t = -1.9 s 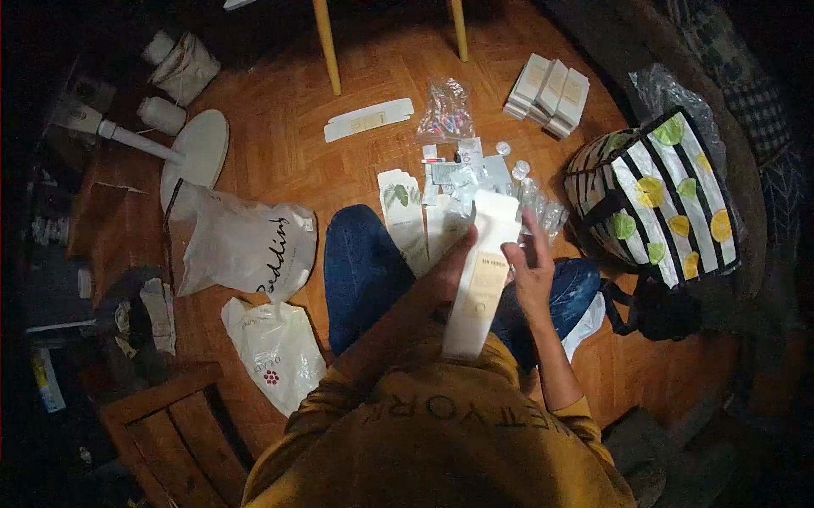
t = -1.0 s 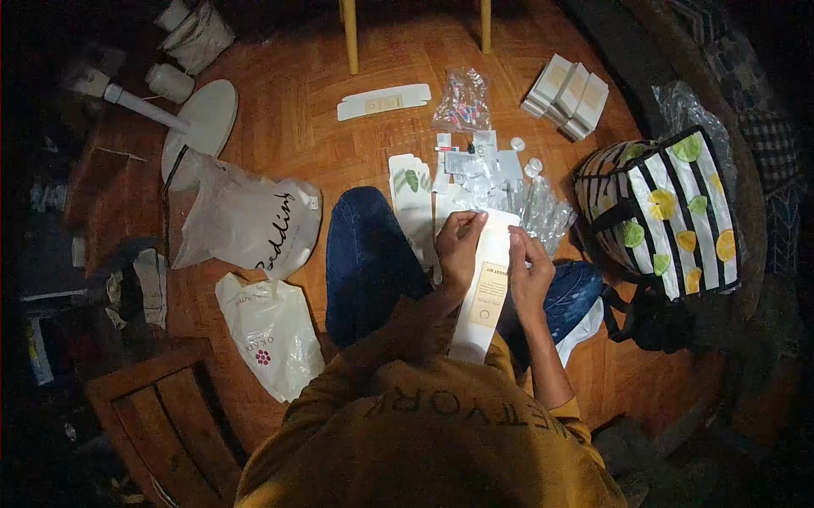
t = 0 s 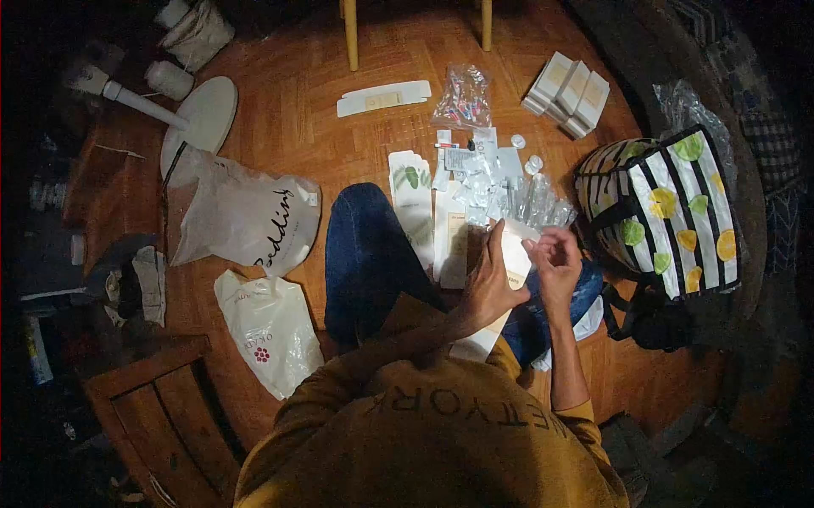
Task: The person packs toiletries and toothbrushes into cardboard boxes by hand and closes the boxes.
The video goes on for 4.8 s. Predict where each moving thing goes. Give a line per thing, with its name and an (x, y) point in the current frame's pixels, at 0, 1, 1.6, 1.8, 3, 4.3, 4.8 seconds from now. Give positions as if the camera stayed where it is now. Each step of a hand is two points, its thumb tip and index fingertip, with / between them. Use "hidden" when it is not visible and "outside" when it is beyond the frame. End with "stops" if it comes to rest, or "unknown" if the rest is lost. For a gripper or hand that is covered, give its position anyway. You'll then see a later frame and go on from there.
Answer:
white cardboard box with tan label: (501, 290) (509, 286) (506, 287) (555, 208) (482, 218) (428, 183) (400, 181)
left hand: (524, 288)/(497, 221) (529, 291)/(507, 221) (526, 273)/(500, 213) (474, 221)/(456, 162) (487, 237)/(475, 192) (438, 202)/(424, 158) (415, 199)/(392, 159)
right hand: (532, 242)/(533, 239) (530, 237)/(526, 234) (535, 247)/(536, 227) (578, 201)/(569, 195) (603, 199)/(633, 182) (501, 152)/(503, 148) (488, 204)/(494, 192)

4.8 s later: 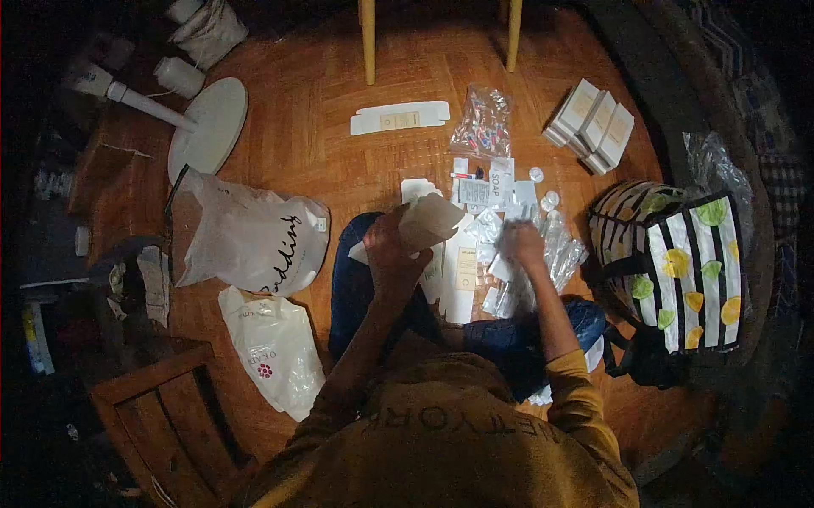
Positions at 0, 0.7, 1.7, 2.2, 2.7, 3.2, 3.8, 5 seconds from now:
white cardboard box with tan label: (413, 231) (427, 240) (450, 260) (473, 245) (467, 210) (476, 227) (445, 235) (504, 255)
small round white soap: (552, 198) (552, 198) (552, 198) (552, 198) (547, 197) (507, 210) hidden hidden
left hand: (427, 249)/(406, 208) (440, 261)/(425, 214) (473, 281)/(468, 231) (488, 258)/(466, 220) (481, 228)/(454, 192) (489, 244)/(463, 202) (462, 243)/(428, 215) (523, 286)/(465, 210)
right hand: (500, 244)/(507, 230) (480, 227)/(495, 213) (512, 256)/(514, 250) (504, 264)/(495, 251) (539, 194)/(541, 192) (518, 224)/(524, 216) (480, 166)/(479, 162) (525, 284)/(542, 255)

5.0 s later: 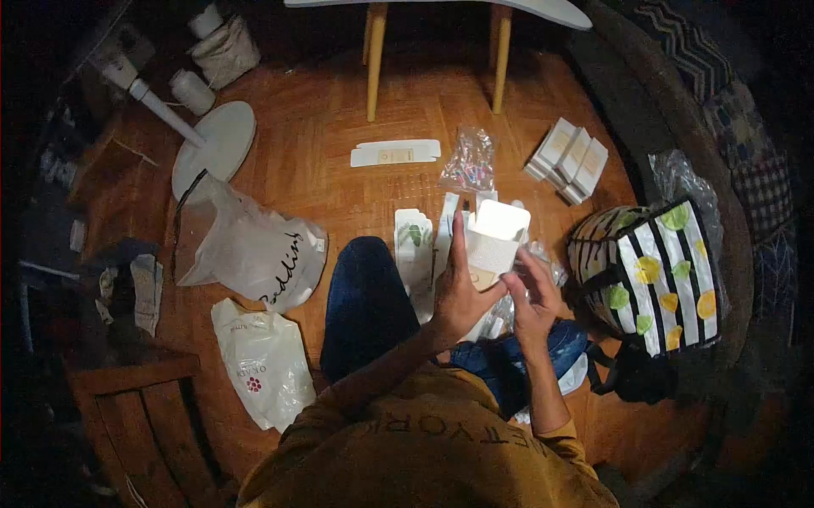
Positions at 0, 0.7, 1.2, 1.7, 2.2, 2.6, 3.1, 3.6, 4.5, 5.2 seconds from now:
white cardboard box with tan label: (488, 254) (469, 344) (468, 345) (474, 348) (475, 349) (471, 342) (466, 278) (555, 140) stops
white cardboard box with tan label: (451, 286) (451, 286) (451, 286) (451, 286) (451, 286) (451, 286) (451, 286) (451, 286) (450, 280) (471, 279)
left hand: (506, 284)/(456, 216) (470, 290)/(481, 289) (469, 285)/(468, 272) (487, 290)/(487, 292) (487, 295)/(485, 296) (477, 300)/(478, 295) (446, 235)/(446, 235) (433, 232)/(433, 228) (448, 286)/(438, 276) (469, 276)/(485, 275)
right hand: (507, 279)/(520, 253) (498, 298)/(489, 297) (498, 298)/(495, 290) (502, 296)/(498, 293) (502, 300)/(498, 301) (497, 301)/(496, 293) (474, 307)/(491, 279) (550, 158)/(551, 160) (446, 312)/(460, 306) (477, 309)/(477, 303)

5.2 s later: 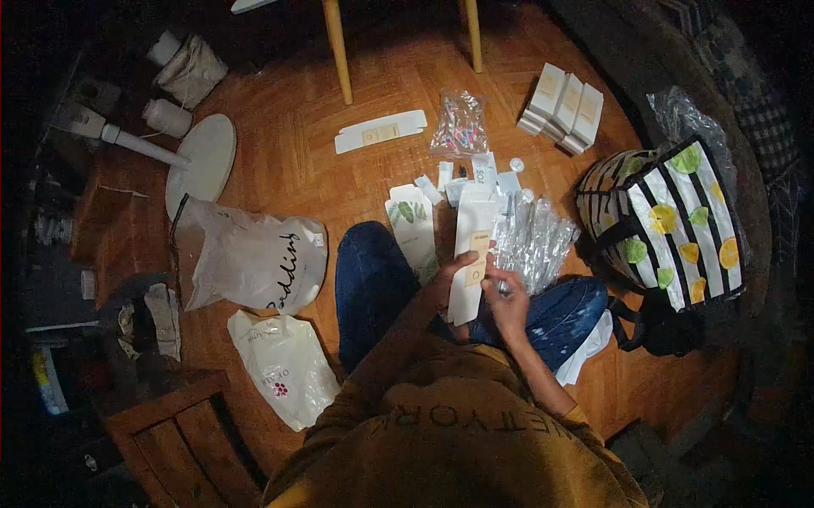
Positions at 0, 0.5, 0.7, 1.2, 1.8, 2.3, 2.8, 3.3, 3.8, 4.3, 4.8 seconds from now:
white cardboard box with tan label: (472, 254) (490, 288) (500, 285) (484, 231) (512, 256) (474, 232) (508, 291) (499, 311) (499, 317) (511, 307) (508, 304)
left hand: (471, 249)/(489, 245) (498, 294)/(508, 278) (507, 289)/(517, 277) (490, 213)/(479, 214) (497, 251)/(494, 249) (485, 212)/(486, 211) (504, 260)/(497, 234) (494, 266)/(496, 246) (524, 311)/(491, 254) (530, 304)/(508, 242) (526, 297)/(501, 235)
right hand: (486, 281)/(486, 275) (517, 262)/(525, 241) (517, 262)/(520, 248) (503, 268)/(498, 268) (537, 236)/(529, 244) (478, 305)/(478, 282) (525, 261)/(541, 234) (530, 262)/(521, 259) (530, 268)/(527, 260) (532, 252)/(525, 248) (525, 269)/(521, 247)

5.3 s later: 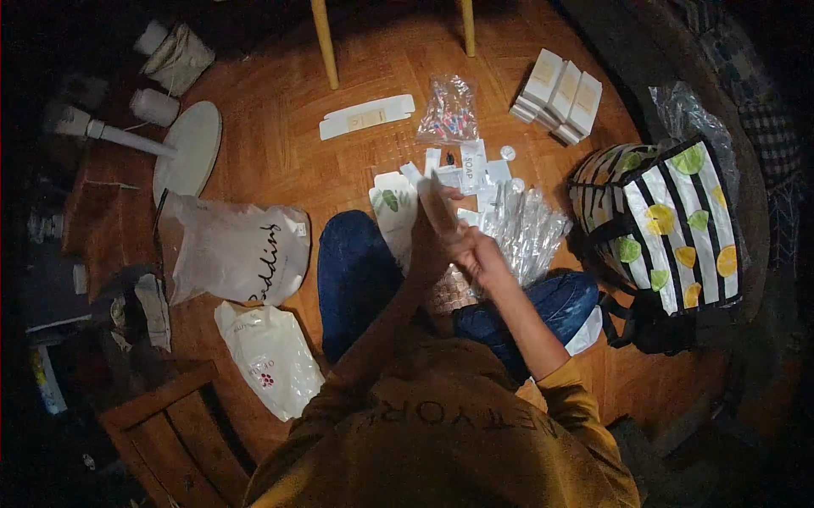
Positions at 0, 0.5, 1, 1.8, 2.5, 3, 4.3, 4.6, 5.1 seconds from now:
white cardboard box with tan label: (440, 212) (439, 208) (426, 183) (456, 219) (456, 225) (439, 216) (466, 232) (464, 228) (407, 229)
toothbrush in clear wrapper: hidden hidden hidden hidden (553, 216) (461, 202) hidden hidden hidden
toothbrush in clear wrapper: hidden hidden hidden hidden hidden hidden (552, 295) (463, 249) hidden
left hand: (482, 242)/(445, 186) (456, 237)/(420, 205) (447, 207)/(405, 179) (458, 228)/(441, 195) (461, 247)/(433, 213) (452, 227)/(427, 201) (471, 222)/(430, 197) (473, 227)/(436, 202) (421, 235)/(391, 215)
right hand: (470, 225)/(461, 225) (522, 181)/(516, 171) (463, 175)/(468, 165) (492, 205)/(490, 196) (582, 195)/(602, 179) (466, 207)/(480, 196) (585, 327)/(634, 343) (463, 273)/(476, 264) (450, 199)/(448, 197)

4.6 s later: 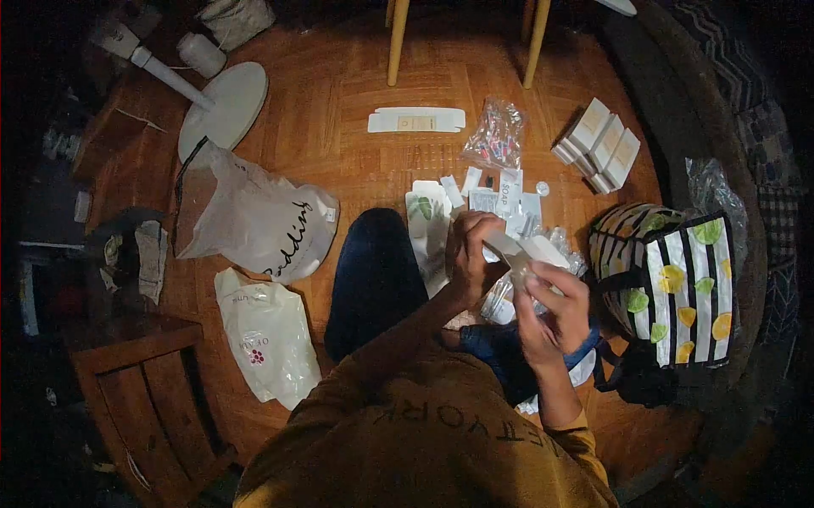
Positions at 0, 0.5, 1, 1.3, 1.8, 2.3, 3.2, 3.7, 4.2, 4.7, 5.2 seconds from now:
white cardboard box with tan label: (511, 251) (449, 239) (430, 234) (434, 220) (446, 238) (410, 288) (425, 237) (461, 181) (516, 225) (485, 339) (481, 345)
clear plastic bag: (495, 135) (495, 135) (493, 132) (500, 114) (531, 112) (168, 84) hidden hidden hidden hidden hidden
mini toothpaste tube: hidden hidden hidden hidden (484, 139) (484, 139) (480, 137) (521, 122) hidden hidden hidden
left hand: (517, 252)/(495, 222) (459, 249)/(439, 223) (433, 227)/(409, 211) (450, 216)/(418, 194) (455, 238)/(427, 213) (424, 289)/(387, 264) (445, 247)/(411, 219) (474, 202)/(443, 169) (526, 253)/(488, 202) (494, 294)/(498, 284) (489, 290)/(496, 281)
right hand: (519, 292)/(536, 286) (503, 222)/(500, 219) (519, 112)/(520, 118) (523, 120)/(522, 119) (562, 113)/(560, 109) (167, 118)/(161, 99) (480, 128)/(483, 126) (517, 122)/(528, 110) (533, 230)/(560, 207) (506, 296)/(506, 296) (514, 305)/(511, 294)

